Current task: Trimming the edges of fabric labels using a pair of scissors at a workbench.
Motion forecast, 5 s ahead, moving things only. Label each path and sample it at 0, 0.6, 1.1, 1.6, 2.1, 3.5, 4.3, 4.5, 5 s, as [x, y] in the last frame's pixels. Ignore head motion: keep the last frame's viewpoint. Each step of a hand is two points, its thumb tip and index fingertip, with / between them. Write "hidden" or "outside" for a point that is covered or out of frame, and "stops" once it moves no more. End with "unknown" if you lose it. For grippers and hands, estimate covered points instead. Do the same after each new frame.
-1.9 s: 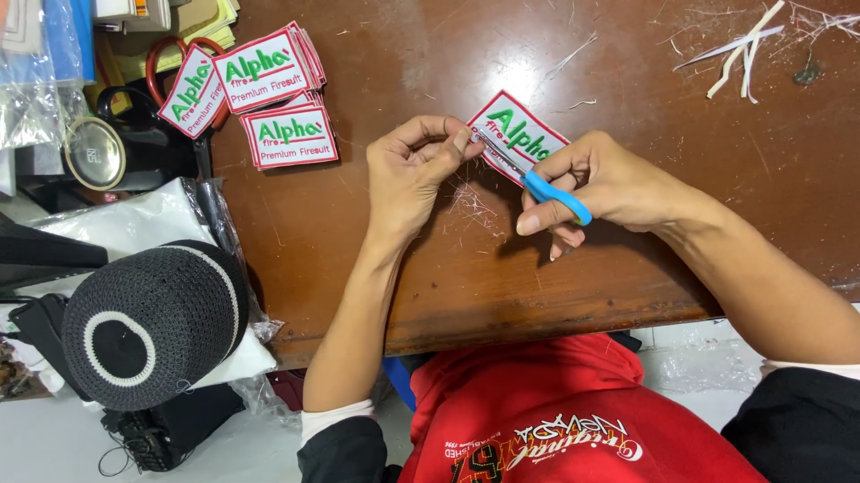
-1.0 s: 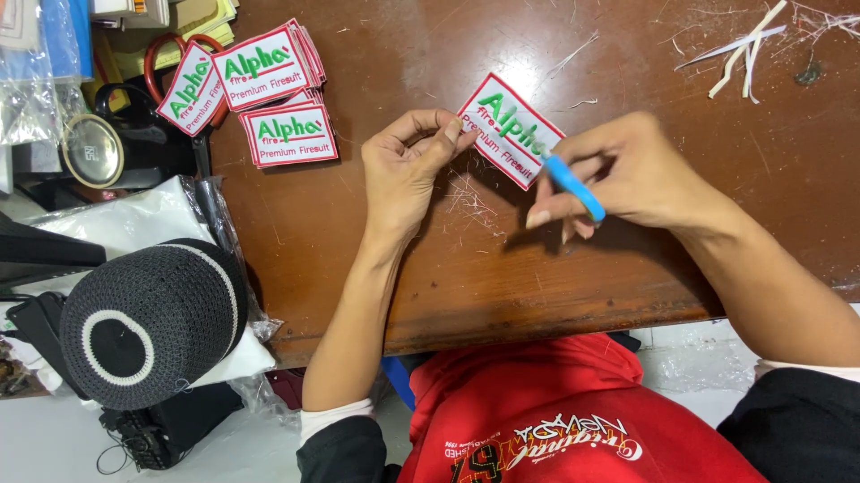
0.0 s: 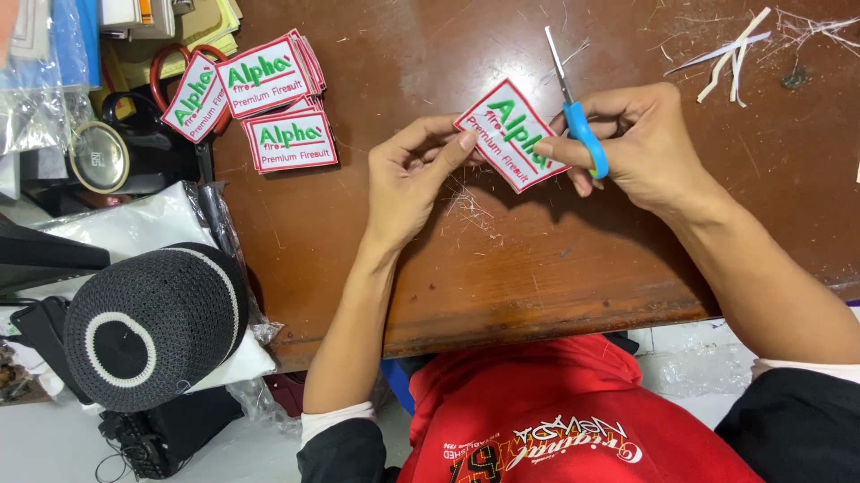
white Alpha fabric label with red border: [515, 136] [491, 154] [485, 159] [507, 127] [512, 118] [517, 125] [500, 113] [499, 114] [491, 121]
blue-handled scissors: [572, 113] [527, 179] [527, 180] [522, 176] [522, 173] [504, 182] [512, 181] stops
left hand: [471, 142]/[473, 123] [468, 144]/[469, 124] [465, 140]/[471, 127] [467, 145]/[462, 131] [471, 144]/[463, 135] [468, 142]/[449, 121] [456, 132]/[431, 94] [462, 132]/[442, 99] [458, 138]/[449, 113]
right hand: [535, 150]/[551, 146] [517, 235]/[527, 228] [513, 231]/[525, 223] [509, 224]/[520, 223] [514, 211]/[510, 221] [485, 237]/[486, 210] [492, 231]/[495, 217] stops

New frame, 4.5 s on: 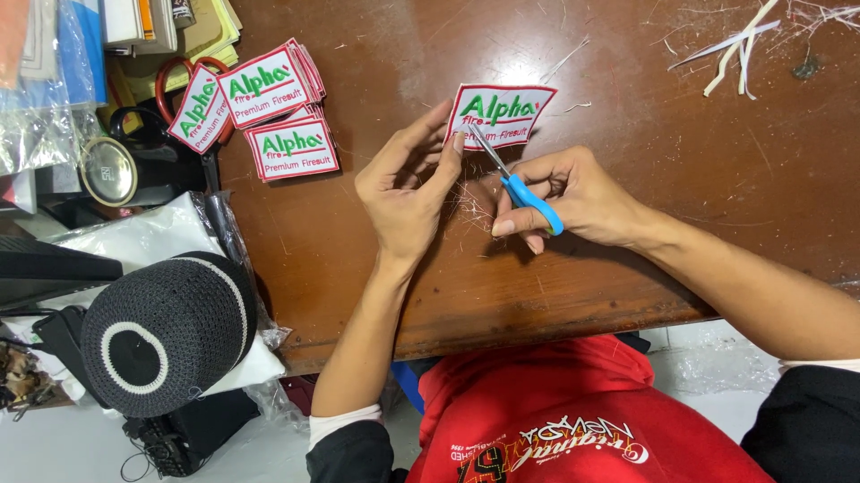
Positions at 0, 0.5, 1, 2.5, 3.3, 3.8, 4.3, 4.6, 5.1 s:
blue-handled scissors: [513, 182] [515, 180] [513, 182] [509, 179] [521, 162] [511, 179] stops
left hand: [460, 136]/[439, 104] [457, 141]/[447, 117] [453, 140]/[449, 123] [459, 142]/[455, 128] [464, 148]/[463, 134] [460, 140]/[455, 122] stops
right hand: [497, 236]/[500, 222] [497, 231]/[501, 222] [497, 233]/[503, 224] [490, 234]/[496, 210] [530, 177]/[540, 167] [490, 222]/[513, 194] [502, 233]/[509, 220] stops

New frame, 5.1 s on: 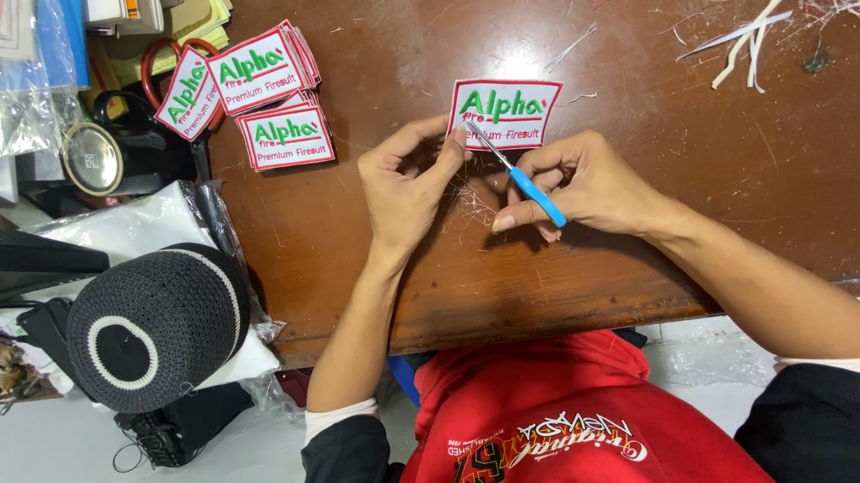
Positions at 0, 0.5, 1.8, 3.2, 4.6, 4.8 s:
white Alpha fabric label with red border: [501, 114] [512, 123] [501, 117] [501, 105] [557, 160] [558, 166]
blue-handled scissors: [517, 174] [515, 174] [512, 172] [519, 174] [576, 98] [573, 100]
left hand: [463, 134]/[461, 115] [473, 136]/[470, 117] [459, 136]/[461, 121] [462, 138]/[464, 113] [508, 157]/[509, 142] [511, 162]/[508, 150]
right hand: [503, 229]/[511, 212] [502, 230]/[508, 210] [497, 227]/[505, 207] [505, 231]/[513, 215] [532, 142]/[545, 121] [530, 142]/[541, 124]

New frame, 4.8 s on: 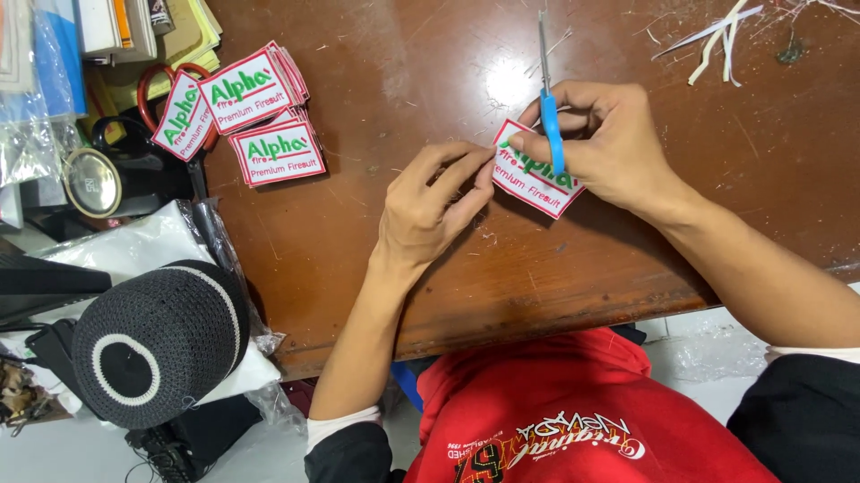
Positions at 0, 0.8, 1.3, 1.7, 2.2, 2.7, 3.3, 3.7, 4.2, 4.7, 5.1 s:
white Alpha fabric label with red border: [537, 168] [537, 170] [536, 164] [537, 169] [531, 169] [521, 163] [520, 142] [520, 136] [499, 120] stops
blue-handled scissors: [548, 103] [544, 107] [549, 101] [545, 106] [550, 101] [551, 99] [559, 116] [566, 102] [545, 149] [504, 168] [507, 160]
left hand: [491, 166]/[487, 155] [495, 172]/[489, 162] [488, 160]/[481, 156] [495, 169]/[487, 163] [475, 160]/[472, 159] [493, 157]/[473, 115] [478, 154]/[477, 149] [473, 145]/[474, 146] [437, 122]/[447, 128] [432, 125]/[442, 122] [435, 131]/[442, 129]
right hand: [509, 145]/[519, 128] [507, 144]/[515, 134] [512, 137]/[520, 126] [505, 143]/[516, 133] [506, 142]/[520, 128] [510, 137]/[525, 123] [521, 121]/[539, 110] [523, 114]/[539, 106] [523, 220]/[522, 185] [496, 215]/[507, 219] [500, 195]/[482, 194]

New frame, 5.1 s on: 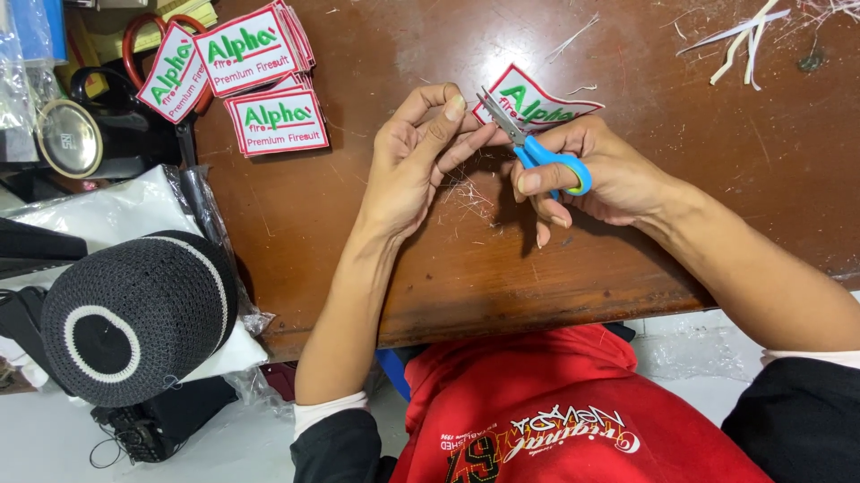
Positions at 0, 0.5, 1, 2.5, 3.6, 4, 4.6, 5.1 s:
white Alpha fabric label with red border: [532, 105] [526, 107] [535, 124] [546, 161] [529, 154] [525, 155] [493, 149] [493, 146]
blue-handled scissors: [528, 148] [533, 151] [600, 87] [567, 114] [566, 137] [566, 135] [537, 176] [534, 167]
left hand: [458, 111]/[463, 109] [447, 104]/[455, 104] [464, 111]/[473, 113] [509, 144]/[502, 138] [504, 142]/[501, 133] [505, 145]/[497, 138] [476, 132]/[468, 119] [472, 132]/[466, 120]
right hand: [519, 184]/[498, 182] [522, 200]/[529, 205] [543, 111]/[568, 84] [521, 144]/[541, 124] [522, 136]/[544, 123] [520, 137]/[540, 124] [531, 240]/[547, 228] [523, 222]/[533, 217]

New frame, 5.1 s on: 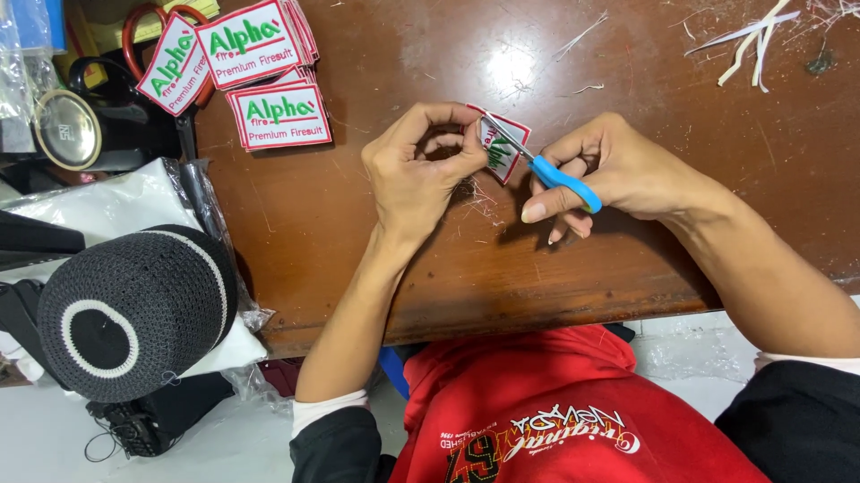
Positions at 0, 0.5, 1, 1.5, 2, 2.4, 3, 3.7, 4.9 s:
white Alpha fabric label with red border: [499, 144] [492, 147] [488, 153] [489, 157] [492, 154] [496, 154] [496, 151] [526, 137] [513, 160]
blue-handled scissors: [540, 165] [541, 165] [539, 167] [540, 166] [548, 167] [548, 166] [547, 176] [598, 84] [599, 83]
left hand: [478, 129]/[472, 117] [469, 127]/[471, 126] [469, 130]/[467, 133] [471, 138]/[466, 135] [476, 135]/[467, 128] [478, 137]/[469, 129] [475, 134]/[469, 124] [482, 153]/[486, 148] [503, 162]/[503, 130]
right hand: [528, 220]/[538, 216] [527, 219]/[551, 214] [525, 224]/[553, 214] [526, 221]/[554, 212] [534, 226]/[557, 218] [535, 224]/[557, 216] [541, 235]/[558, 223] [543, 119]/[566, 100] [540, 123]/[556, 104]

